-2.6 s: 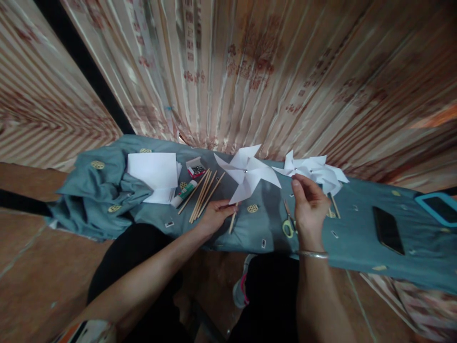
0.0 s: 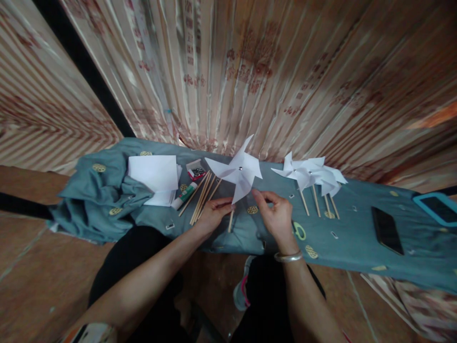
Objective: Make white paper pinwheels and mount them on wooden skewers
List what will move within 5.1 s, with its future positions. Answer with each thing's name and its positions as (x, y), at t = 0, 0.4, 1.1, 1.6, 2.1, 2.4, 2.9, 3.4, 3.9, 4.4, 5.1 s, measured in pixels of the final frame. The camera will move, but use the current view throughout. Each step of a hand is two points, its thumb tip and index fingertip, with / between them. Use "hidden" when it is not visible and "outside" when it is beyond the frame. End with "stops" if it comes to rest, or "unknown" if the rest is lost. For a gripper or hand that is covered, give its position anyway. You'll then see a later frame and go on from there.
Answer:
right hand: (254, 192)/(251, 199) (271, 183)/(271, 180) (266, 181)/(264, 181) (261, 186)/(261, 188) (254, 190)/(256, 194) (250, 192)/(252, 197) (245, 193)/(249, 203) (239, 194)/(239, 201) (282, 183)/(278, 185) (274, 184)/(272, 185) (259, 191)/(258, 192)

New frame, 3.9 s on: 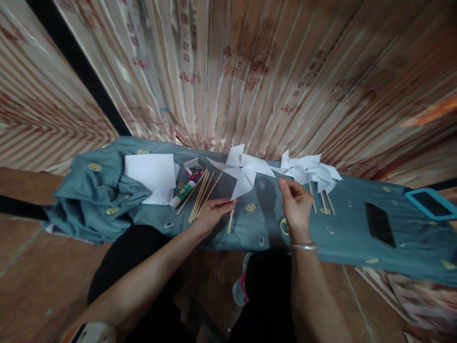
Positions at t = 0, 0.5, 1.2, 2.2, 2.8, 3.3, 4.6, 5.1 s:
white paper pinwheel on a skewer: (241, 171) (242, 172) (237, 169) (235, 167) (233, 164) (257, 165) hidden (284, 170)
left hand: (239, 205)/(237, 201) (240, 207)/(237, 202) (237, 203)/(235, 198) (234, 201)/(233, 196) (234, 200)/(232, 195) (234, 202)/(233, 196) (232, 206)/(231, 200) (221, 221)/(221, 215)
right hand: (278, 180)/(275, 183) (271, 181)/(269, 183) (256, 189)/(255, 190) (236, 194)/(242, 207) (223, 212)/(225, 217) (248, 203)/(250, 212) unknown

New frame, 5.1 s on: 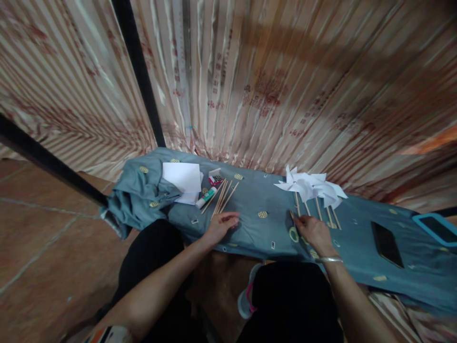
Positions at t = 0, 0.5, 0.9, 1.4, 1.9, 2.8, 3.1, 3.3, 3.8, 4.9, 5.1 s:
square white paper sheet: (183, 178) (183, 178) (183, 178) (183, 178) (181, 176) (183, 180) (182, 182) (190, 173) (258, 211) (253, 208) (252, 208)
left hand: (242, 220)/(240, 216) (215, 227)/(220, 217) (213, 227)/(219, 217) (196, 193)/(200, 184) (192, 187)/(195, 187) (193, 184)/(189, 189) (191, 182)/(185, 189) (193, 179)/(188, 182) (250, 222)/(252, 225) (248, 223)/(254, 213) (250, 234)/(254, 217)
right hand: (294, 219)/(297, 224) (249, 222)/(254, 213) (248, 223)/(253, 212) (247, 223)/(252, 213) (248, 223)/(252, 213) (248, 224)/(253, 213) (248, 224)/(253, 213) (248, 224)/(252, 212) (275, 230)/(289, 216) (264, 211)/(264, 204) (263, 210)/(263, 204)

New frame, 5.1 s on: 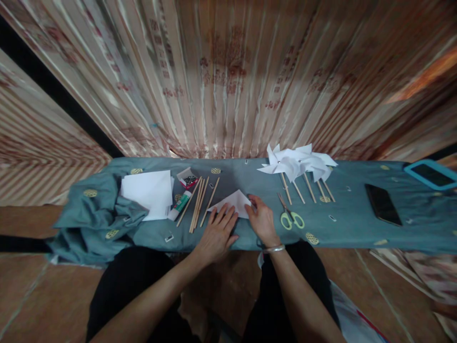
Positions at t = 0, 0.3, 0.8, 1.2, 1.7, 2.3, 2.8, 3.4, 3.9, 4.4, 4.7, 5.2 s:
square white paper sheet: (235, 206) (235, 206) (235, 206) (238, 209) (239, 209) (251, 216) (242, 226) (238, 221) stops
left hand: (238, 236)/(238, 215) (239, 236)/(238, 215) (239, 237)/(238, 216) (237, 235)/(238, 217) (237, 233)/(239, 215) (241, 229)/(255, 219) (233, 234)/(239, 234) (225, 231)/(226, 231) (239, 246)/(244, 227) (239, 247)/(242, 224) unknown
right hand: (247, 204)/(247, 197) (247, 205)/(247, 197) (242, 212)/(248, 197) (263, 219)/(267, 205) (260, 219)/(258, 215) (257, 237)/(252, 236) (261, 234)/(250, 225) (256, 232)/(252, 228) (255, 222)/(252, 217) stops

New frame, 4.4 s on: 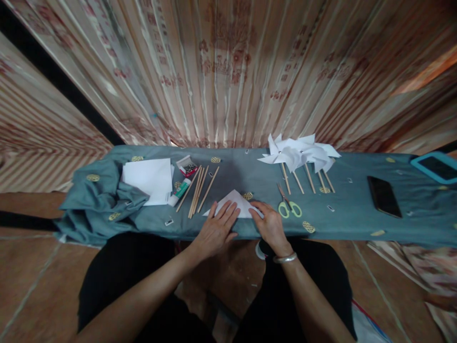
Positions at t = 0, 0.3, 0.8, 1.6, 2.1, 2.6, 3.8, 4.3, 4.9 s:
square white paper sheet: (233, 206) (233, 206) (233, 206) (236, 207) (234, 208) (249, 224) (238, 195) (222, 174) (194, 155)
green-handled scissors: (287, 205) (287, 205) (287, 205) (287, 205) (287, 205) hidden (284, 202) (274, 208) (220, 217)
right hand: (252, 208)/(248, 205) (252, 208)/(247, 205) (249, 210)/(246, 205) (264, 218)/(260, 209) (261, 216)/(257, 210) (274, 205)/(271, 203) (282, 203)/(282, 197) (274, 213)/(277, 209) (216, 220)/(213, 214)

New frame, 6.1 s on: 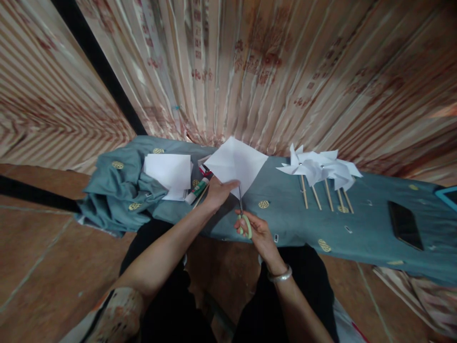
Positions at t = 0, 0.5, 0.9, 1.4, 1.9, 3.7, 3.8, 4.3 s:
square white paper sheet: (236, 166) (235, 166) (236, 166) (240, 171) (243, 172) (249, 177) stops
left hand: (240, 182)/(236, 176) (238, 182)/(234, 176) (237, 179)/(235, 177) (240, 184)/(238, 181) (241, 186)/(239, 183) (246, 193)/(242, 191) stops
right hand: (237, 221)/(233, 213) (237, 222)/(232, 214) (237, 222)/(233, 216) (239, 221)/(236, 214) (240, 220)/(236, 215) (244, 215)/(241, 216) stops

